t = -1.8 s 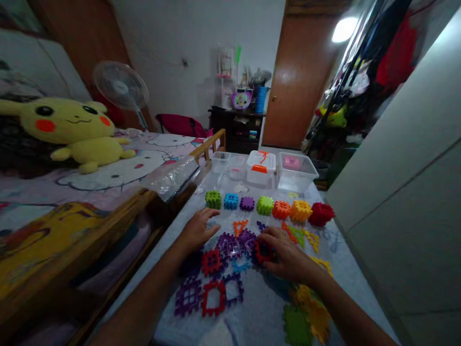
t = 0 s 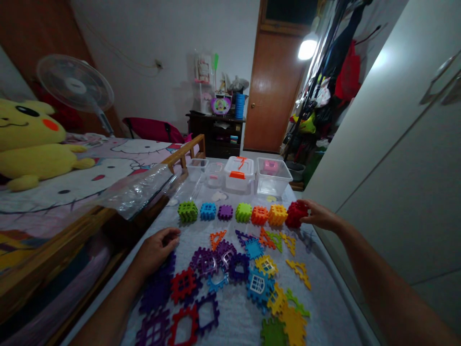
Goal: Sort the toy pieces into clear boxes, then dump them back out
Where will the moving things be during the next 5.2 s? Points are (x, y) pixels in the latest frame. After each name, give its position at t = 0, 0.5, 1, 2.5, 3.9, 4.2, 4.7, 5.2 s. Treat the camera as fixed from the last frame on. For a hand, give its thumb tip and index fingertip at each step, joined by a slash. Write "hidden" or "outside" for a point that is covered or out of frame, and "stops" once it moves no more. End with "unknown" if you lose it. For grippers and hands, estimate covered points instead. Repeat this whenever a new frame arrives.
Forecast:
red four-pane window piece: (185, 285) (185, 285) (185, 285) (184, 286) (186, 319) (197, 294) (213, 267) (211, 267)
red arch frame piece: (183, 327) (183, 327) (183, 327) (183, 327) (186, 332) (197, 299) (213, 271) (211, 271)
left hand: (181, 238)/(180, 234) (181, 239)/(180, 235) (181, 240)/(181, 235) (181, 291)/(195, 258) outside/(207, 295) (195, 318)/(210, 264) (217, 289)/(220, 239) (174, 235)/(174, 230)
right hand: (301, 219)/(294, 203) (304, 223)/(307, 202) (301, 249)/(298, 254) (288, 241)/(288, 240) (289, 242)/(288, 241) (288, 242)/(287, 242) (276, 246)/(273, 246) (207, 285)/(205, 264)

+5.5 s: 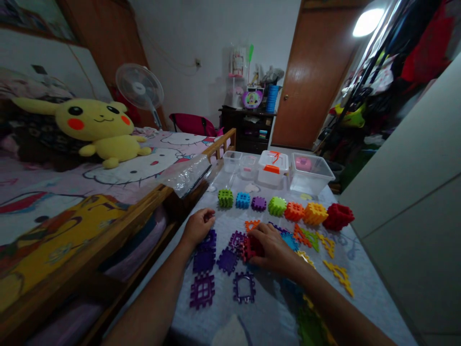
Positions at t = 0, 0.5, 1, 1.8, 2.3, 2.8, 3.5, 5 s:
red four-pane window piece: (254, 247) (248, 249) (334, 204) (341, 208) (345, 210) stops
red arch frame piece: (254, 251) (248, 253) (334, 207) (340, 211) hidden hidden hidden hidden
right hand: (250, 262)/(247, 240) (247, 263)/(245, 246) (327, 212)/(325, 199) (340, 214)/(337, 204) (333, 232)/(328, 227) (324, 241)/(314, 234) (305, 242)/(305, 242) (317, 237)/(315, 236)

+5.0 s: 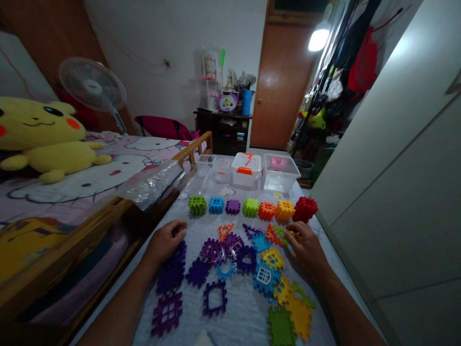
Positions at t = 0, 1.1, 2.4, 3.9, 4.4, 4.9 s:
orange open triangle piece: (225, 231) (228, 227) (228, 236) (240, 242) (242, 238) (267, 212)
orange lattice triangle piece: (272, 235) (273, 232) (275, 233) (244, 247) (247, 244) (268, 215)
left hand: (186, 230)/(186, 227) (225, 229)/(229, 230) (224, 243)/(228, 229) (243, 246)/(243, 242) (246, 240)/(244, 238) (220, 228)/(217, 223)
right hand: (285, 232)/(284, 232) (275, 237)/(283, 243) (278, 240)/(282, 241) (247, 253)/(247, 250) (252, 246)/(254, 251) (270, 221)/(272, 229)

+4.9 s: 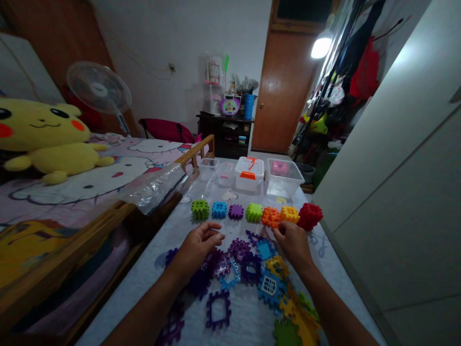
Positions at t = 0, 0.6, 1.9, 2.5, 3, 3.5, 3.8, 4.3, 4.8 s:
yellow triangle piece: hidden hidden (299, 242) (302, 264) (306, 267) (301, 256) (299, 259) (282, 250) (267, 252)
yellow triangle piece: (314, 278) (314, 278) (314, 278) (314, 278) (313, 273) (305, 260) (302, 262) (285, 253) (271, 256)
left hand: (224, 235)/(221, 230) (197, 228)/(196, 225) (193, 235)/(192, 234) (194, 235)/(192, 233) (193, 235)/(192, 234) (193, 235)/(192, 234) (193, 235)/(192, 234) (215, 237)/(216, 235) (259, 256)/(258, 255)
right hand: (275, 228)/(277, 236) (277, 220)/(277, 228) (304, 248)/(299, 240) (305, 266)/(302, 261) (311, 277)/(312, 268) (303, 262)/(303, 257) (306, 267)/(303, 259) (285, 255)/(281, 247) (270, 258)/(265, 248)

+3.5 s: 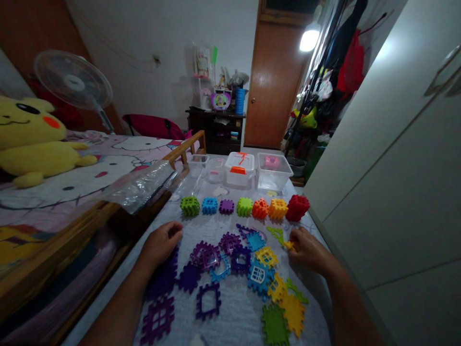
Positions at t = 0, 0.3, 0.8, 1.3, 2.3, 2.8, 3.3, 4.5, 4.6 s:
yellow triangle piece: (289, 245) (287, 248) (270, 240) (255, 243) (219, 227) (221, 225) (228, 232) stops
yellow triangle piece: (291, 248) (289, 250) (272, 243) (258, 246) (220, 230) (222, 228) (229, 235) stops
yellow square piece with white window: (267, 257) (267, 257) (267, 257) (267, 255) (269, 251) (295, 232) (286, 243) hidden hidden
blue square piece with white window: (259, 275) (259, 275) (259, 275) (259, 275) (259, 275) (259, 275) (259, 275) (258, 260) (262, 253)
left hand: (183, 231)/(182, 230) (182, 232)/(182, 230) (204, 232)/(206, 230) (248, 248)/(247, 246) (210, 233)/(210, 237) (212, 231)/(211, 234) (217, 237)/(217, 236) (182, 276)/(183, 246) (186, 268)/(187, 241)
right hand: (291, 250)/(291, 246) (294, 254)/(291, 247) (274, 245)/(270, 238) (259, 248)/(254, 239) (274, 250)/(270, 243) (295, 234)/(291, 230) (290, 253)/(280, 236) (264, 252)/(265, 248) (266, 246)/(268, 241)

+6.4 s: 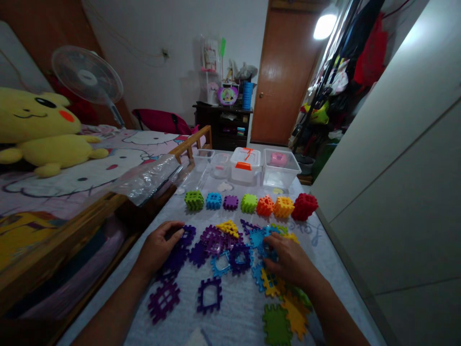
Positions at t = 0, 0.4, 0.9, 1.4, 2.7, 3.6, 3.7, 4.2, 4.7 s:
blue square piece with white window: (270, 252) (277, 231) (274, 233) (275, 233) (272, 235) (214, 196) stops
right hand: (269, 260)/(263, 250) (283, 224)/(282, 224) (280, 239)/(277, 223) (280, 243)/(273, 224) (276, 244)/(268, 227) (213, 204)/(215, 190) (213, 204)/(215, 192) (213, 205)/(214, 191) (264, 234)/(257, 227)

